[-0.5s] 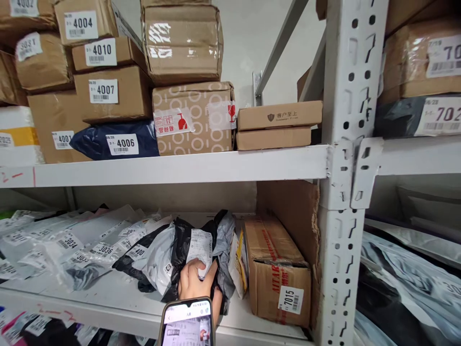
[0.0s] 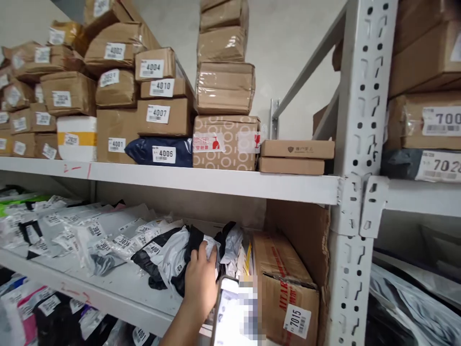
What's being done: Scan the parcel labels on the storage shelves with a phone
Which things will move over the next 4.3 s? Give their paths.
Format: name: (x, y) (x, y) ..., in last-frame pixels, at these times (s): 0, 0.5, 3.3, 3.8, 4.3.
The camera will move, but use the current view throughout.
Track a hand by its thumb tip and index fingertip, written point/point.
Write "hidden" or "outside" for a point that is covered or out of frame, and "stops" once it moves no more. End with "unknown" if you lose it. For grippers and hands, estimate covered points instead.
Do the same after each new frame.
smartphone: hidden hidden (216, 296) (220, 303) (223, 307)
black plastic parcel: (206, 263) (211, 270) hidden hidden (205, 236)

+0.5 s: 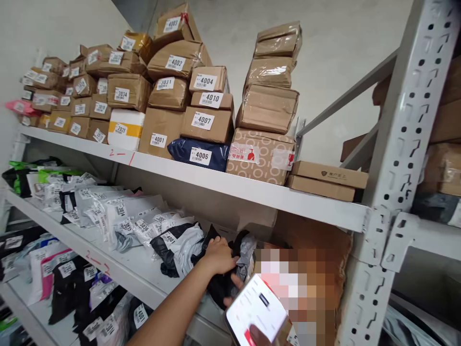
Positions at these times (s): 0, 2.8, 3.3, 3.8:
smartphone: hidden (226, 294) (230, 300) (233, 305)
black plastic parcel: (218, 269) hidden hidden (218, 236)

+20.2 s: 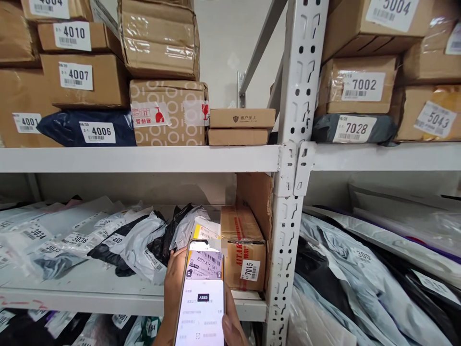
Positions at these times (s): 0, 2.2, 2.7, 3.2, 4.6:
smartphone: (202, 296) outside outside hidden hidden
gray plastic parcel: (187, 227) (201, 235) (195, 238) stops
yellow and white parcel: (205, 232) (215, 232) (216, 237) stops
left hand: (183, 269)/(192, 249) (217, 238)/(213, 214) (196, 305)/(198, 283) unknown
right hand: (229, 314)/(206, 272) outside unknown

